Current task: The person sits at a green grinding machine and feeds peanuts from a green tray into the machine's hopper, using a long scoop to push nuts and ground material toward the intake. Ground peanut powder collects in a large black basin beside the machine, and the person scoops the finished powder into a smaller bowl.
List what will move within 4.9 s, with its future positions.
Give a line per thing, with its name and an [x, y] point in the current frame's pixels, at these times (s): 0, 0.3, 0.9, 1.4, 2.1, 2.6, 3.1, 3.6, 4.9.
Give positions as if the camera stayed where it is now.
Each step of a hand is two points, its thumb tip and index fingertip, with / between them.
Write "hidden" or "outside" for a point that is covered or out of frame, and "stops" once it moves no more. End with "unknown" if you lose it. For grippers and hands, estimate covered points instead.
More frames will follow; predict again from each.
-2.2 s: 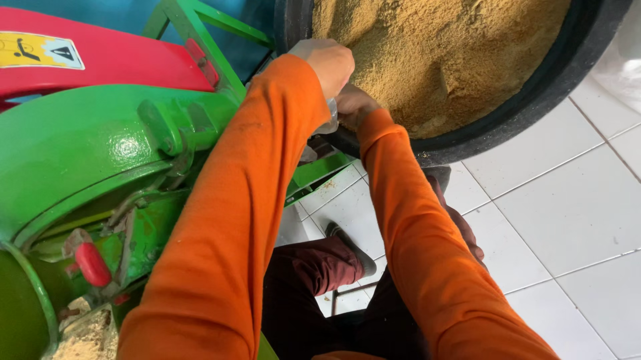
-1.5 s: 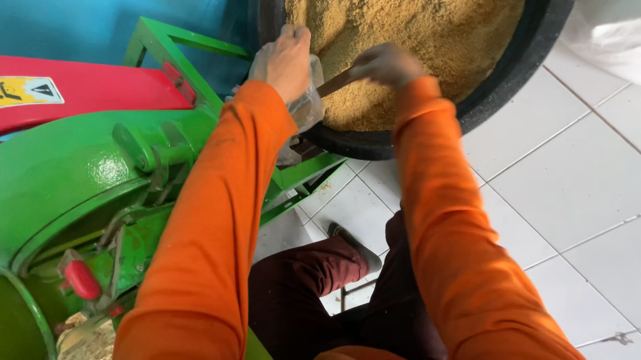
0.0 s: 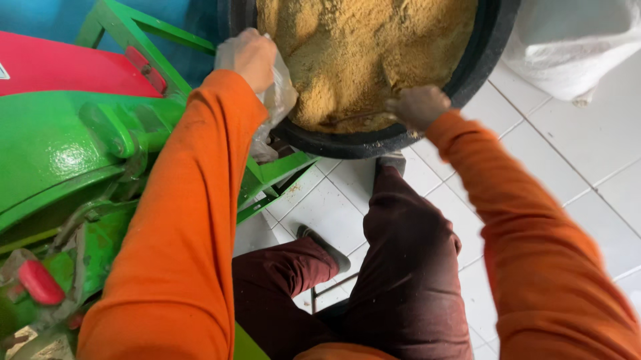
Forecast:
long wooden spatula: [369, 114] [354, 95] [356, 44] outside [388, 69] [365, 98] [378, 81] [407, 29] [407, 80]
clear plastic bag: [278, 98] [280, 89] [281, 93] [284, 95] [288, 104] [288, 106] [280, 107] [291, 109] [242, 92]
left hand: [271, 61]/[275, 56] [274, 56]/[278, 51] [275, 62]/[278, 59] [283, 63]/[288, 58] [286, 63]/[283, 65] [291, 78]/[288, 77] [292, 67]/[305, 59] [295, 65]/[304, 61] [296, 71]/[295, 69]
right hand: [392, 117]/[394, 108] [362, 78]/[366, 78] [368, 41]/[380, 43] outside/[394, 1] [395, 71]/[408, 80] [374, 89]/[380, 90] [382, 77]/[395, 78] [408, 30]/[428, 45] [417, 80]/[437, 87]

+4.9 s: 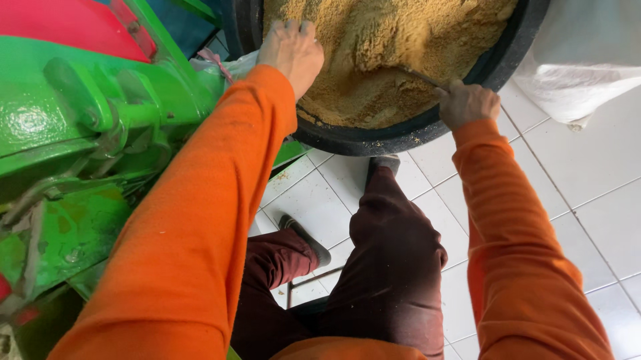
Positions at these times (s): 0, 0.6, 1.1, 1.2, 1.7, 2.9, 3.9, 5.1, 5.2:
long wooden spatula: [419, 77] [393, 80] [401, 97] [399, 104] [397, 109] [343, 15] [418, 79] outside outside
clear plastic bag: [241, 67] [292, 98] [301, 96] [302, 88] [309, 91] [267, 98] stops
left hand: [303, 52]/[303, 49] [306, 40]/[311, 45] [316, 41]/[333, 12] [307, 49]/[317, 37] [327, 29]/[345, 14] outside/[315, 290] outside outside outside
right hand: [429, 79]/[448, 89] [419, 114]/[427, 110] [423, 140]/[421, 114] [425, 151]/[418, 120] [423, 160]/[418, 130] [359, 19]/[352, 7] [435, 132]/[447, 124] unknown

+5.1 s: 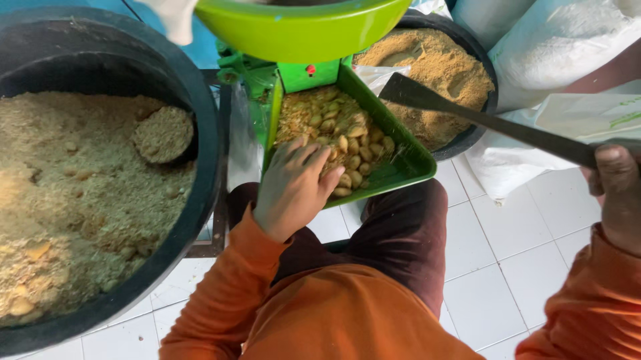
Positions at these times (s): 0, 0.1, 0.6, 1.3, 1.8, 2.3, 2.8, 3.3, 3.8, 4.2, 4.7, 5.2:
long wooden spatula: [506, 127] [498, 116] [424, 130] [361, 122] [379, 110] [390, 113] [386, 119] [383, 121] [371, 113] [456, 126] [415, 119] [406, 122]
left hand: [340, 171]/[327, 149] [337, 171]/[325, 151] [340, 168]/[330, 150] [346, 174]/[331, 152] [347, 166]/[331, 138] [346, 164]/[331, 140] [341, 160]/[315, 128] [338, 162]/[313, 127] [337, 161]/[313, 126] [333, 131]/[334, 120] [332, 152]/[329, 129] [320, 141]/[313, 120]
right hand: [598, 151]/[586, 165] [598, 153]/[588, 169] [466, 154]/[514, 144] [385, 151]/[399, 148] [410, 134]/[427, 125] [426, 143]/[445, 134] [417, 144]/[441, 137] [410, 149]/[439, 147] [391, 140]/[408, 133] [527, 144]/[551, 134] [446, 139]/[475, 128] [436, 145]/[466, 144]

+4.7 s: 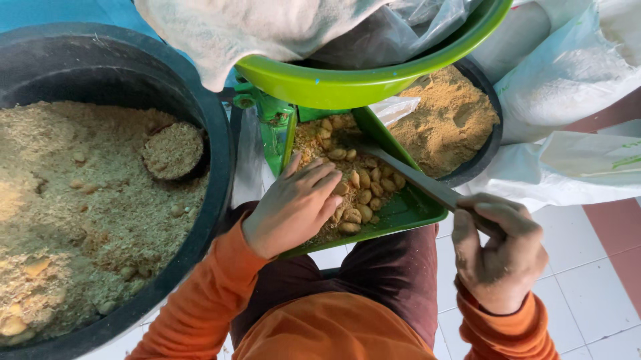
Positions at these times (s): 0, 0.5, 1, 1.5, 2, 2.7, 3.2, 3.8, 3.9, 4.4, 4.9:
long wooden spatula: [426, 183] [416, 184] [398, 177] [397, 199] [377, 190] [364, 171] [389, 185] [369, 175] [367, 172] [392, 180] [443, 198]
left hand: [337, 200]/[335, 174] [324, 185]/[319, 162] [331, 163]/[320, 144] [324, 164]/[312, 168] [322, 163]/[315, 164] [319, 166]/[317, 158] [323, 169]/[322, 154] [320, 169]/[319, 158] [317, 169]/[319, 156] [318, 170]/[312, 163] [316, 171]/[318, 159]
right hand: [456, 207]/[488, 203] [445, 210]/[477, 216] [422, 209]/[442, 211] [417, 228]/[455, 234] [393, 223]/[422, 228] [375, 205]/[392, 202] [424, 235]/[446, 236] [385, 210]/[399, 206] [378, 204]/[391, 196] [408, 211]/[418, 199] [486, 237]/[513, 232]

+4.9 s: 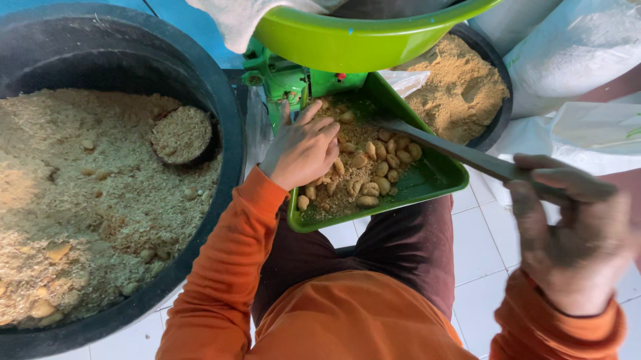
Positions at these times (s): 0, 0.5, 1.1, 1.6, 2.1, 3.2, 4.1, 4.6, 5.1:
long wooden spatula: [471, 157] [495, 156] [533, 197] [518, 179] [446, 144] [520, 176] [437, 138] [410, 138] [452, 145]
left hand: [331, 144]/[332, 131] [334, 140]/[328, 122] [362, 134]/[371, 135] [336, 159]/[339, 153] [347, 169]/[354, 154] [363, 147]/[364, 145] [343, 159]/[344, 145] [325, 144]/[320, 117] [336, 146]/[336, 127]
right hand: [518, 193]/[548, 185] [572, 201]/[602, 197] [624, 257]/[634, 249] [610, 250]/[601, 248] [567, 179]/[566, 183] outside/[635, 232] [555, 169]/[553, 173] [510, 144]/[511, 147] [554, 186]/[560, 185]

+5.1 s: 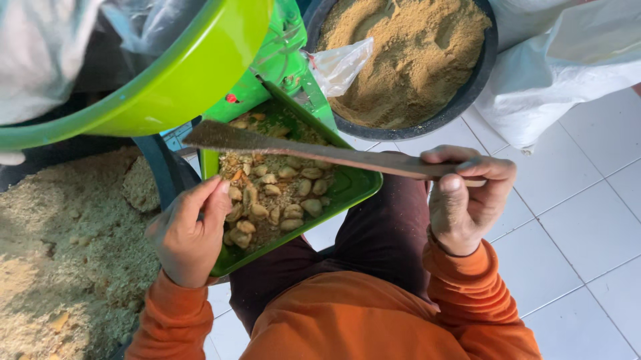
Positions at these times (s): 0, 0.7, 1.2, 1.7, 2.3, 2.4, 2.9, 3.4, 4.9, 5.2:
long wooden spatula: [335, 156] [426, 62] [392, 61] [387, 58] [380, 53] [384, 54] [402, 55] hidden [418, 90] [425, 79]
clear plastic bag: [339, 68] [339, 68] [339, 68] [342, 66] [346, 68] [342, 66] [353, 62] [343, 77] [346, 82] [349, 78]
left hand: [220, 190]/[213, 171] [357, 70]/[353, 63] [353, 50]/[349, 48] [354, 52]/[366, 35] [354, 66]/[367, 51] [351, 67]/[364, 50] [366, 63]/[375, 44] [363, 59]/[377, 55] [364, 52]/[364, 56] [369, 45]/[367, 49]
right hand: [452, 178]/[467, 171] [480, 43]/[479, 51] [416, 35]/[411, 43] [332, 49]/[328, 46] [378, 43]/[372, 51] [353, 42]/[351, 47] [430, 41]/[423, 46] [362, 45]/[359, 53] [454, 102]/[451, 104] [438, 105]/[428, 102]

